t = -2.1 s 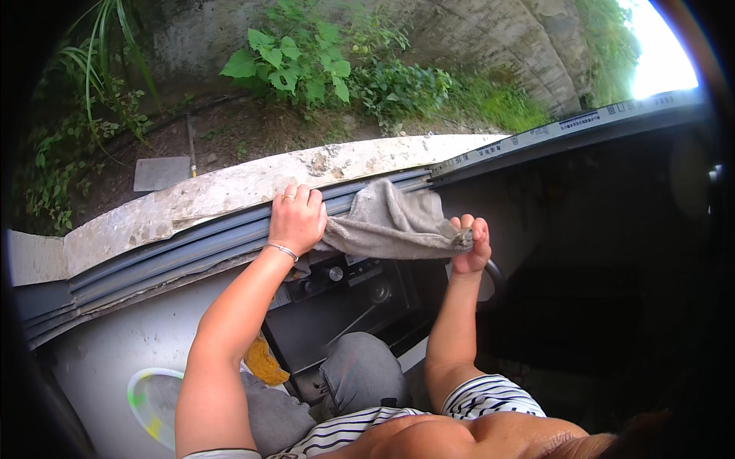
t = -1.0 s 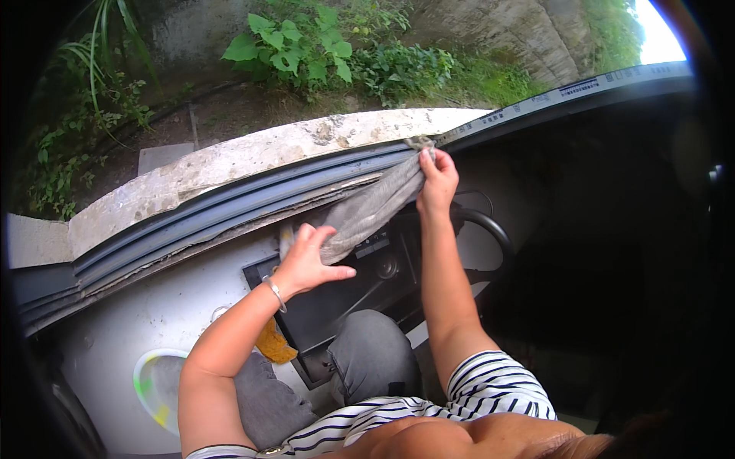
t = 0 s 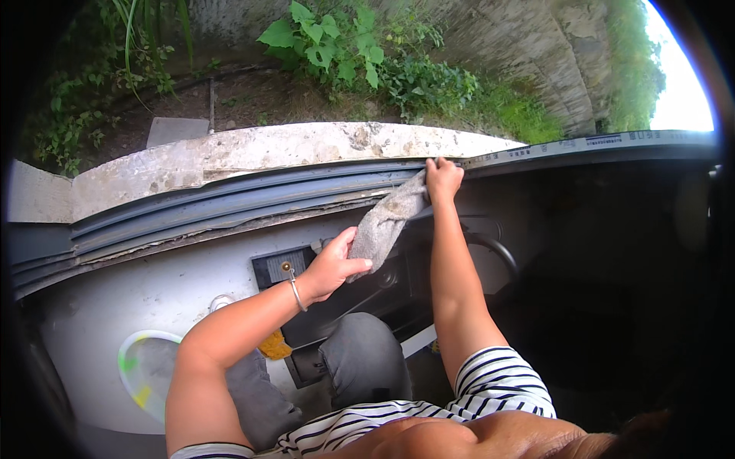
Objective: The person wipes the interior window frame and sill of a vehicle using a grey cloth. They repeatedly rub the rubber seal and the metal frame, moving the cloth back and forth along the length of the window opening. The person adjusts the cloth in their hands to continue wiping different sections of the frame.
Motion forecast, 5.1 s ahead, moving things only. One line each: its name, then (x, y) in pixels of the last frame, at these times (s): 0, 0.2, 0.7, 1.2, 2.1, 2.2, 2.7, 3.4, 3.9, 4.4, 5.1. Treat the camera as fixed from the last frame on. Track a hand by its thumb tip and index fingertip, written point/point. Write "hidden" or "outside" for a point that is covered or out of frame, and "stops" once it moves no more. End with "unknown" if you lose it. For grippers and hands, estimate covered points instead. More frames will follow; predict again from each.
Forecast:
grey cloth: (388, 218) (397, 226) (367, 222) (328, 237) (260, 265) (213, 269) (306, 240) (145, 234) (392, 215) (390, 230) (375, 208)
left hand: (374, 264)/(380, 236) (379, 272)/(386, 245) (336, 277)/(341, 245) (302, 337)/(316, 295) (225, 358)/(230, 304) (183, 365)/(171, 303) (220, 292)/(217, 263) (117, 235)/(110, 225) (309, 256)/(311, 233) (322, 248)/(324, 251) (326, 214)/(324, 225)
right hand: (431, 163)/(438, 164) (440, 170)/(444, 160) (418, 165)/(422, 170) (390, 168)/(398, 152) (275, 188)/(280, 193) (235, 189)/(242, 194) (381, 188)/(384, 167) (167, 232)/(173, 218) (457, 144)/(432, 119) (446, 187)/(429, 163) (421, 159)/(426, 155)

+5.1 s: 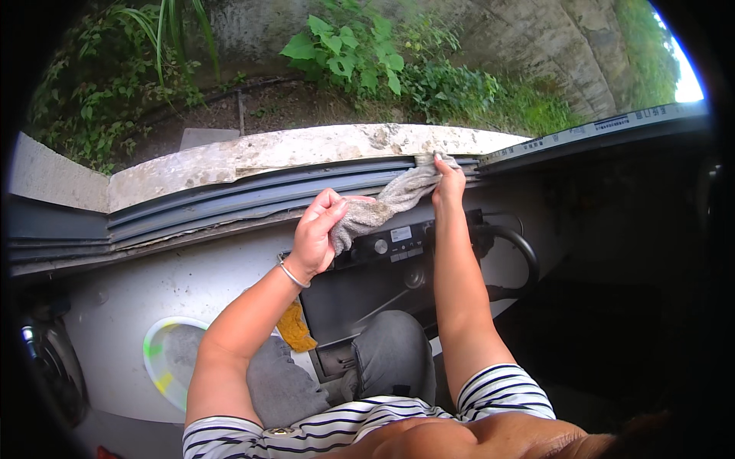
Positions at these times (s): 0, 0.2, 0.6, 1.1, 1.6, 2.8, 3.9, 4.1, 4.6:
grey cloth: (390, 200) (388, 201) (392, 205) (394, 207) (388, 209) (346, 204) (255, 252) (255, 248) (199, 271)
left hand: (342, 201)/(340, 211) (339, 206)/(336, 215) (356, 217)/(351, 225) (368, 226)/(360, 234) (364, 226)/(356, 234) (275, 216)/(274, 226) (210, 327)/(215, 328) (213, 308)/(219, 311) (167, 304)/(176, 304)
right hand: (435, 155)/(439, 152) (422, 165)/(432, 167) (442, 157)/(452, 161) (436, 152)/(447, 157) (434, 161)/(450, 157) (404, 159)/(412, 155) (275, 188)/(281, 175) (259, 196)/(257, 181) (196, 215)/(195, 208)

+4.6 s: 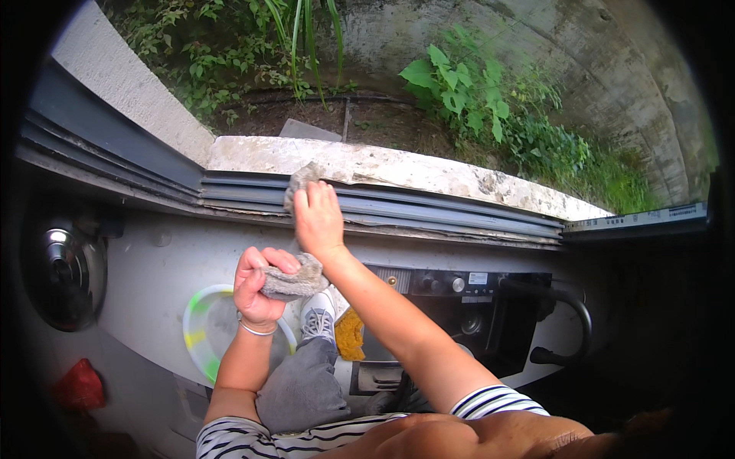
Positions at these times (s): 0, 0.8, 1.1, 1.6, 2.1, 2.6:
grey cloth: (295, 255) (391, 250) (394, 253) (390, 254) stops
left hand: (257, 274)/(263, 277) (331, 186)/(298, 183) (331, 180)/(298, 179) (304, 176)/(297, 178) (295, 133)/(287, 125) (297, 192)/(272, 192)
right hand: (304, 203)/(305, 196) (450, 195)/(457, 188) (445, 195)/(453, 188) (439, 192)/(447, 186) stops

